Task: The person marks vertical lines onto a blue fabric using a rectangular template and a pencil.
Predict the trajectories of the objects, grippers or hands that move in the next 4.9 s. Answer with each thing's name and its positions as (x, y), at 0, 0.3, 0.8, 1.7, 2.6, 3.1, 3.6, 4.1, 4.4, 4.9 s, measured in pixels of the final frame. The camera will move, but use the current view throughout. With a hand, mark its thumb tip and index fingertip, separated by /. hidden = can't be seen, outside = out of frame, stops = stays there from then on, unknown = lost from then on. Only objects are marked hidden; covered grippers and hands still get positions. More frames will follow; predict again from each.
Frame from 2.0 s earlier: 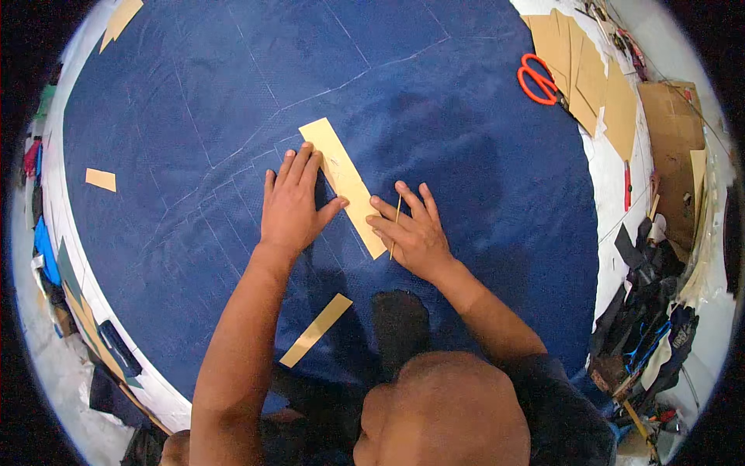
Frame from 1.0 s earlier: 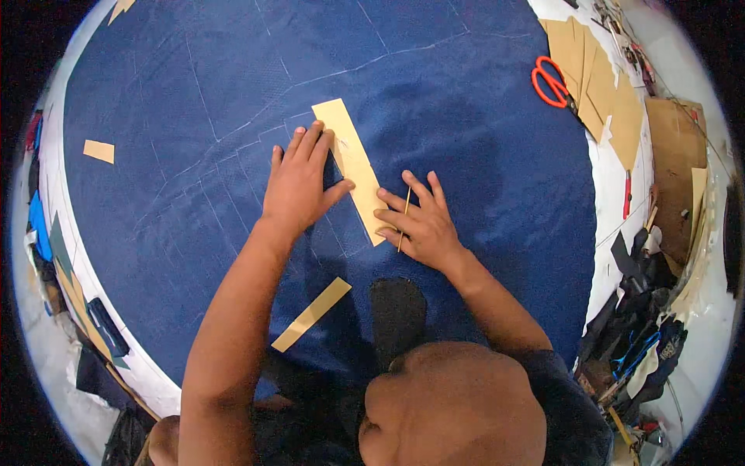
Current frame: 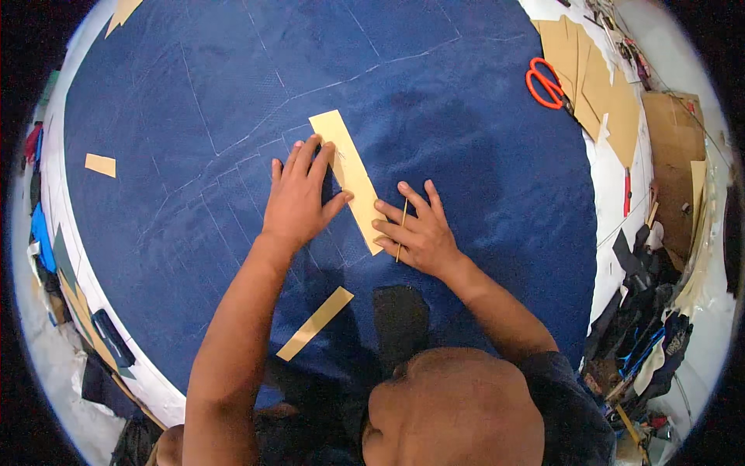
wide rectangular tan cardboard template: (353, 181) (353, 181) (352, 181) (351, 180) (369, 173) (372, 176) (366, 176) (365, 179) stops
thin yellow pencil: (402, 227) (402, 227) (401, 227) (400, 226) (339, 100) (336, 105) (333, 105) (360, 103) (356, 103) (364, 153)

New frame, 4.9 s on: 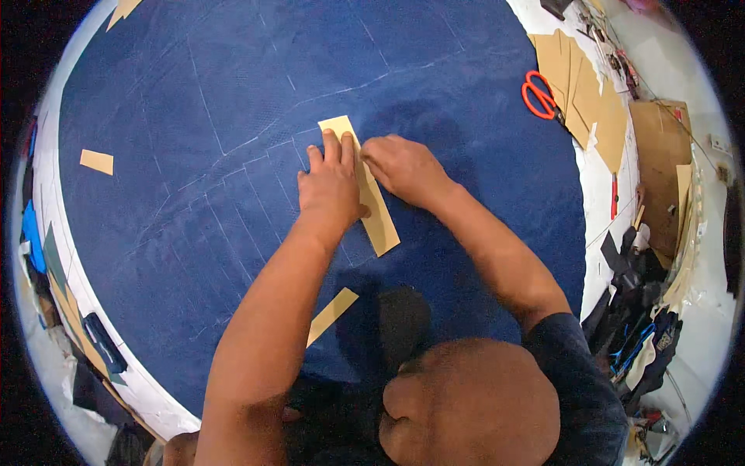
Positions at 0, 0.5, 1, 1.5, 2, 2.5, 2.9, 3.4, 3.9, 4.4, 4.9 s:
thin yellow pencil: (369, 158) (380, 192) (398, 184) (372, 216) (379, 216) (380, 216) (393, 201) (391, 165) (392, 168) (384, 195) (407, 244)
right hand: (366, 159)/(365, 148) (382, 197)/(378, 189) (395, 200)/(391, 185) (371, 215)/(362, 202) (374, 218)/(364, 201) (375, 216)/(364, 201) (384, 201)/(378, 183) (384, 164)/(381, 156) (386, 167)/(383, 160) (386, 196)/(382, 185) (405, 244)/(401, 232)

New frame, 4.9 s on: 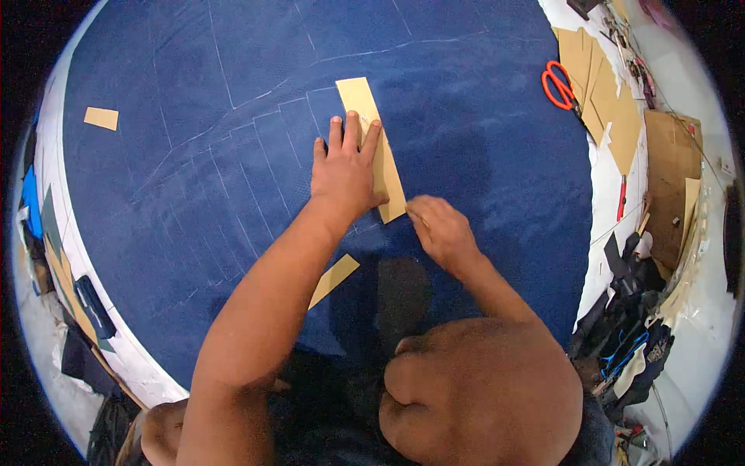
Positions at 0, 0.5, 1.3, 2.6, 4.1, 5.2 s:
wide rectangular tan cardboard template: (375, 148) (375, 145) (376, 149) (372, 149) (395, 140) (394, 141)
thin yellow pencil: (414, 214) (414, 218) (407, 223) (445, 205) (427, 200) (426, 201)
left hand: (380, 195)/(377, 116) (379, 194)/(377, 114) (380, 193)/(376, 115) (373, 195)/(372, 115) (387, 147)/(373, 97) (384, 146)/(371, 98)
right hand: (412, 214)/(409, 201) (408, 219)/(405, 208) (397, 223)/(396, 217) (428, 201)/(426, 194) (415, 203)/(414, 189) (412, 203)/(414, 189)

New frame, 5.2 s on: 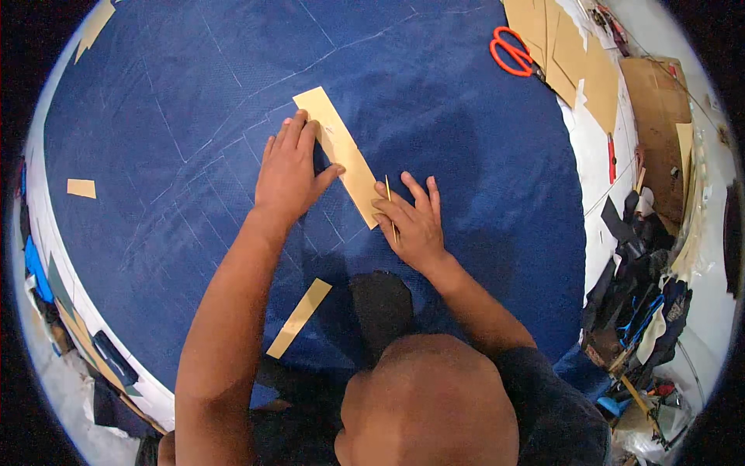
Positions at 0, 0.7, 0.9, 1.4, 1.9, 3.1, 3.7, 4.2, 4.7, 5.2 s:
thin yellow pencil: (391, 209) (389, 209) (388, 209) (388, 210) (390, 210) (333, 92) (312, 82) (319, 79) (332, 79) (344, 76)
left hand: (336, 163)/(312, 118) (336, 161)/(311, 116) (338, 161)/(312, 116) (336, 161)/(311, 117) (337, 163)/(319, 119) (356, 189)/(328, 114) (362, 190)/(328, 111) (361, 193)/(325, 111) (363, 193)/(327, 108) (362, 192)/(330, 107)
right hand: (378, 214)/(377, 200) (377, 216)/(374, 200) (377, 215)/(375, 200) (378, 216)/(375, 204) (378, 216)/(377, 205) (317, 86)/(314, 78) (302, 88)/(305, 83) (304, 86)/(309, 81) (324, 81)/(327, 76) (333, 78)/(337, 74)

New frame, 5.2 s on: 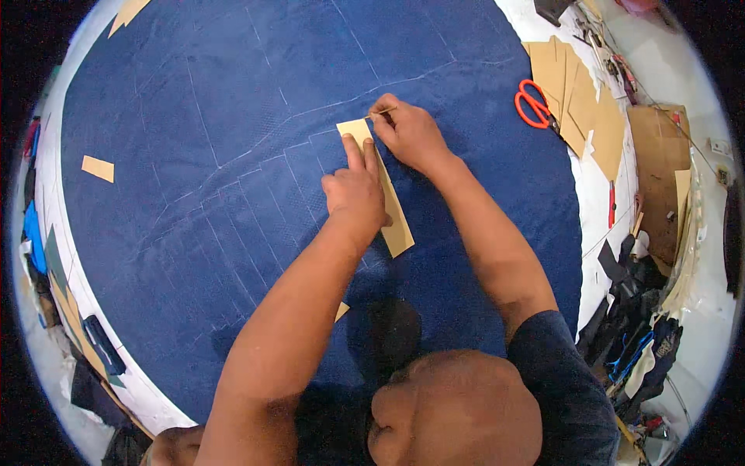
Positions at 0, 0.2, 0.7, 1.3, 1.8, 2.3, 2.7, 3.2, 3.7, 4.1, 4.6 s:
thin yellow pencil: (382, 112) (378, 116) (380, 144) (400, 200) (405, 221) (402, 243) (404, 242) (423, 233) (395, 269) (396, 268) (404, 266)
left hand: (384, 223)/(363, 139) (384, 223)/(363, 139) (383, 220)/(361, 137) (381, 218)/(359, 137) (380, 220)/(357, 136) (373, 221)/(360, 138) (374, 213)/(373, 163) (381, 237)/(385, 219) (383, 242)/(387, 218) stops
right hand: (372, 112)/(375, 108) (371, 114)/(374, 111) (381, 149)/(383, 144) (400, 202)/(400, 194) (405, 224)/(404, 214) (392, 250)/(390, 232) (393, 248)/(391, 236) (405, 257)/(403, 242) (396, 273)/(395, 262) (397, 271)/(395, 262) (404, 270)/(404, 260)

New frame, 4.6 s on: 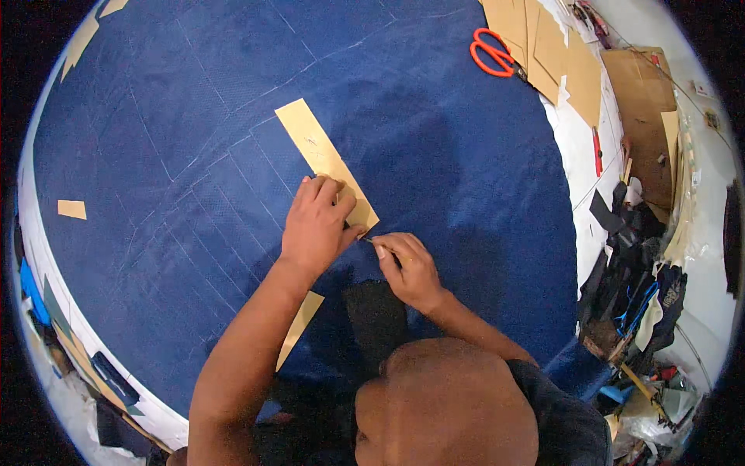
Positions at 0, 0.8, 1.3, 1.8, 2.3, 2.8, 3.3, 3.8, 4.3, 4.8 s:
wide rectangular tan cardboard template: (328, 167) (328, 167) (329, 166) (329, 166) (330, 167) (328, 163) (353, 142) stops
thin yellow pencil: (376, 245) (384, 233) (396, 224) (389, 228) (402, 231) (366, 226) (358, 285) (352, 261) (289, 96) (289, 132)
left hand: (356, 225)/(351, 198) (357, 224)/(353, 191) (362, 217)/(353, 188) (360, 213)/(352, 186) (362, 212)/(351, 188) (320, 268)/(322, 251) (291, 329)/(284, 293) (144, 268)/(140, 254) (132, 222)/(127, 214) (131, 235)/(129, 226)
right hand: (377, 249)/(375, 239) (381, 231)/(381, 222) (394, 221)/(393, 214) (386, 230)/(384, 219) (390, 230)/(387, 218) (360, 228)/(353, 208) (348, 290)/(340, 272) (343, 264)/(331, 251) (283, 112)/(265, 92) (277, 145)/(273, 121)

